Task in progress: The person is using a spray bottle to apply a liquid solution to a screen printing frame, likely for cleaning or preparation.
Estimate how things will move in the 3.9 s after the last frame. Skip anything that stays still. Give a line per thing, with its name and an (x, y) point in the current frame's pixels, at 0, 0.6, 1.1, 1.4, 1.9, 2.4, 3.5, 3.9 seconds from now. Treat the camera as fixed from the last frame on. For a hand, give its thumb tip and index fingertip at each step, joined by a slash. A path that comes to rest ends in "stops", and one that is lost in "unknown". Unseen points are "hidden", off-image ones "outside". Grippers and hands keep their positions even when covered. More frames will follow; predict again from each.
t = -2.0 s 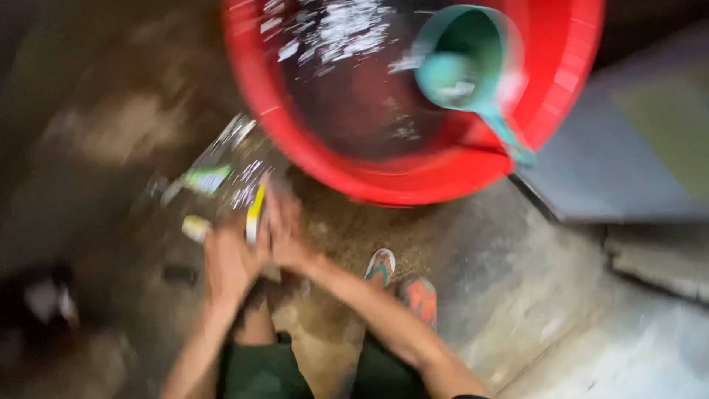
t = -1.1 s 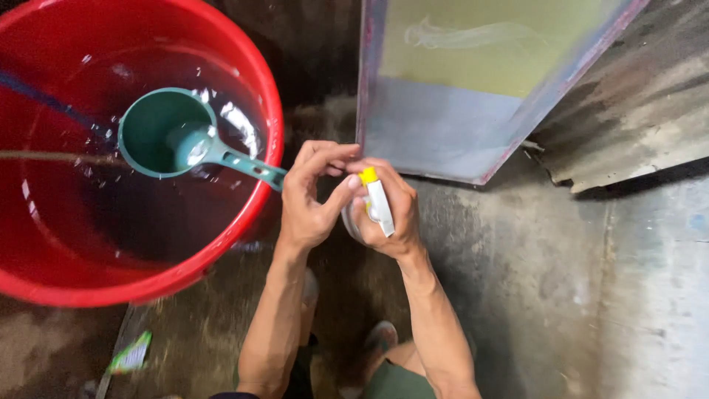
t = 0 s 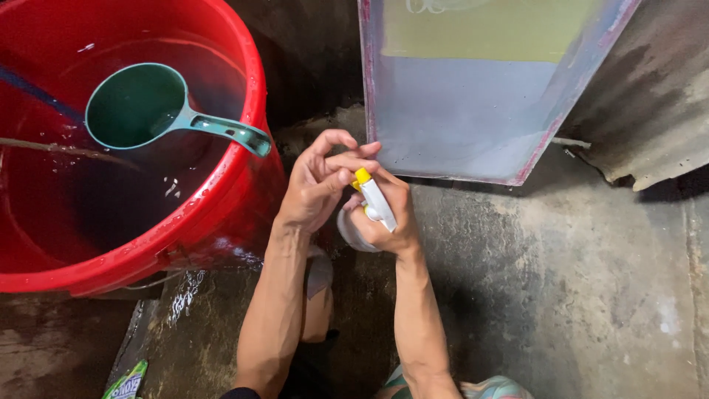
white spray bottle: (369, 213) (378, 213) (377, 218) (378, 219) (376, 223) (382, 224) stops
yellow nozzle cap: (362, 175) (367, 178) (366, 183) (368, 185) (365, 187) (374, 187) (372, 181) (364, 162)
left hand: (354, 174)/(353, 142) (366, 184)/(364, 140) (368, 191)/(362, 140) (364, 185)/(363, 134) (368, 197)/(365, 133) (372, 197)/(372, 131) (380, 193)/(381, 169) (366, 173)/(370, 150)
right hand: (353, 201)/(349, 201) (365, 205)/(362, 204) (364, 208)/(361, 207) (361, 209)/(359, 212) (358, 207)/(359, 212) (369, 214)/(364, 206) (371, 209)/(372, 207) (368, 214)/(360, 204)

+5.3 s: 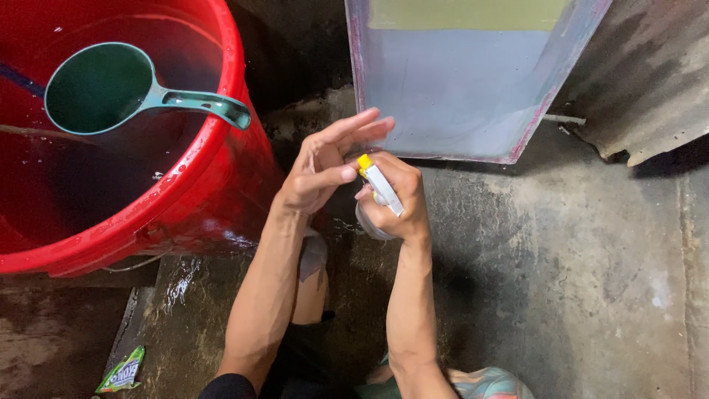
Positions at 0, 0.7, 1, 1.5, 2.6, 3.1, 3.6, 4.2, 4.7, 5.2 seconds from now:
white spray bottle: (381, 196) (382, 203) (379, 207) (381, 209) (376, 207) (373, 207) (373, 211) (404, 203) (418, 200) (407, 190)
yellow nozzle cap: (364, 162) (365, 165) (365, 169) (371, 167) (377, 168) (370, 170) (367, 174) (392, 154) (407, 150) (395, 144)
left hand: (358, 177)/(374, 110) (371, 176)/(375, 135) (370, 179)/(373, 139) (381, 175)/(379, 139) (383, 181)/(380, 124) (373, 183)/(377, 126) (374, 197)/(371, 118) (332, 90)/(358, 56) (400, 159)/(400, 103) (394, 141)/(384, 115)
right hand: (362, 191)/(354, 179) (363, 193)/(359, 187) (368, 199)/(365, 196) (369, 197)/(367, 206) (371, 190)/(371, 192) (366, 194)/(365, 190) (367, 199)/(357, 191) (394, 192)/(383, 183) (407, 186)/(401, 173) (396, 179)/(393, 172)

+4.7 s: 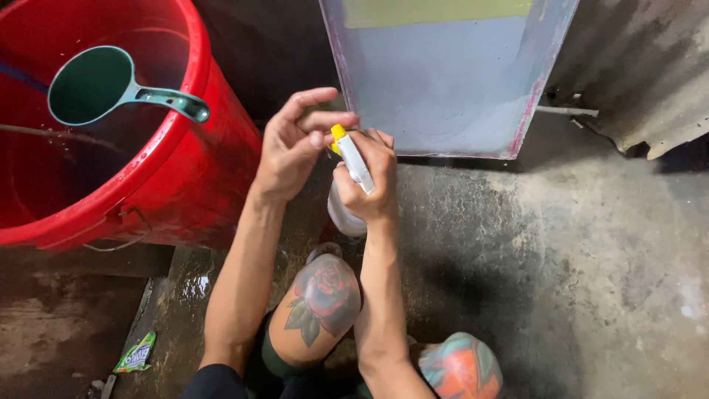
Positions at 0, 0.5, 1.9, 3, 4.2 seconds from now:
white spray bottle: (352, 181) (345, 172) (339, 170) (344, 157) (416, 36)
yellow nozzle cap: (338, 132) (335, 129) (330, 128) (331, 117) outside
left hand: (322, 138)/(331, 88) (329, 125)/(326, 102) (326, 129)/(316, 102) (261, 44)/(293, 13) (397, 115)/(389, 104)
right hand: (341, 167)/(333, 154) (335, 161)/(331, 155) (331, 160)/(323, 152) (336, 148)/(323, 139) outside

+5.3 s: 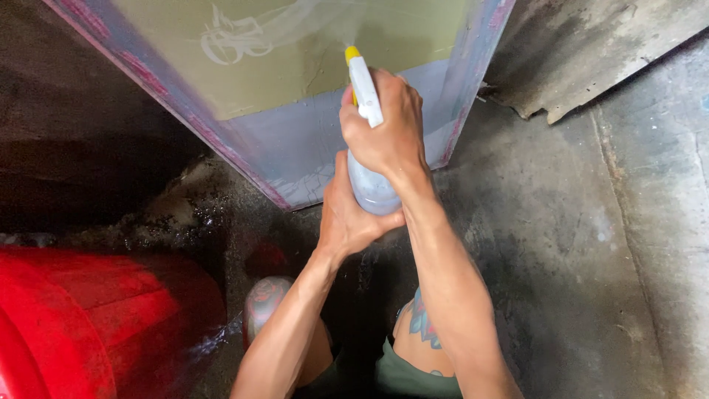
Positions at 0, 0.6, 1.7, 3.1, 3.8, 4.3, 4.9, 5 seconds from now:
white spray bottle: (370, 144) (370, 144) (412, 107) (359, 169) (285, 173) (275, 176) stops
yellow nozzle cap: (352, 53) (353, 54) (424, 8) (317, 80) (257, 87) (244, 99) stops
left hand: (411, 209)/(368, 172) (412, 208)/(374, 159) (427, 175)/(396, 133) (405, 219)/(350, 162) (325, 237)/(290, 186) (322, 237)/(285, 186) (322, 239)/(293, 191) (322, 239)/(294, 192)
right hand: (352, 95)/(366, 113) (359, 107)/(364, 118) (412, 78)/(405, 48) (443, 136)/(392, 46) (249, 151)/(256, 128) (256, 162)/(255, 151) (250, 162)/(253, 144) (249, 162)/(253, 145)

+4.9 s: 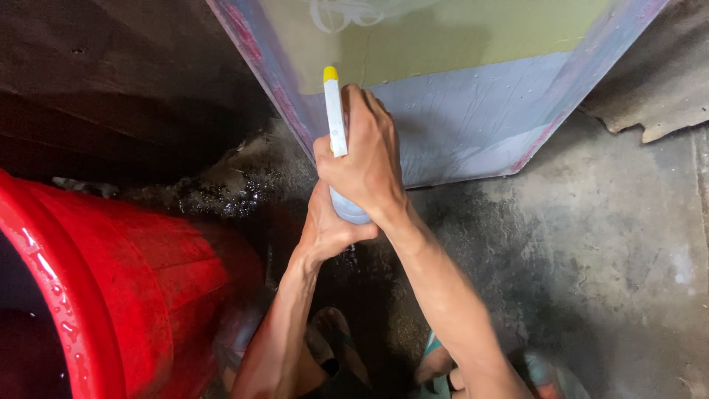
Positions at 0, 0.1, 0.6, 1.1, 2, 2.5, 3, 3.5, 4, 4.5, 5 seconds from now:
white spray bottle: (345, 157) (345, 157) (346, 153) (341, 151) (340, 152) (333, 142) (331, 138) (337, 137) (348, 126) (354, 119) (355, 127)
yellow nozzle cap: (330, 74) (330, 75) (333, 70) (327, 69) (329, 60) (323, 47) (320, 42) (333, 36) (343, 16) (345, 3) (345, 27)
left hand: (385, 234)/(359, 179) (385, 234)/(359, 179) (382, 225)/(357, 173) (378, 221)/(351, 166) (364, 215)/(341, 159) (355, 206)/(334, 141) (363, 208)/(333, 145) (358, 203)/(339, 129) (371, 199)/(354, 121) (380, 191)/(357, 113) (394, 198)/(362, 127)
right hand: (334, 141)/(341, 122) (332, 142)/(340, 124) (335, 138)/(338, 119) (326, 136)/(326, 117) (325, 122)/(327, 123) (322, 110)/(321, 108) (318, 111)/(318, 103) (329, 106)/(327, 96) (339, 94)/(335, 75) (345, 86)/(335, 53) (342, 102)/(337, 72)

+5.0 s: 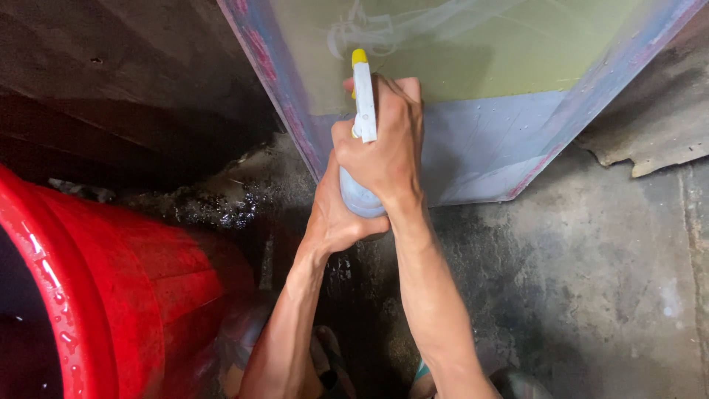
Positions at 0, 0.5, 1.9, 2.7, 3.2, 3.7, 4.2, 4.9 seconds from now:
white spray bottle: (363, 150) (363, 161) (376, 172) (390, 176) (389, 173) (394, 174) (382, 164) (390, 160)
yellow nozzle cap: (360, 57) (360, 77) (381, 93) (388, 92) (386, 91) (393, 90) (382, 78) (391, 73)
left hand: (397, 220)/(369, 150) (392, 228)/(369, 159) (399, 235)/(377, 171) (423, 241)/(393, 176) (427, 244)/(395, 180) (430, 245)/(398, 181) (417, 241)/(397, 182) (416, 234)/(394, 175)
right hand: (352, 126)/(349, 97) (353, 141)/(348, 113) (370, 150)/(370, 135) (386, 153)/(389, 138) (382, 151)/(388, 133) (385, 156)/(390, 148) (379, 144)/(388, 138) (382, 144)/(388, 136)

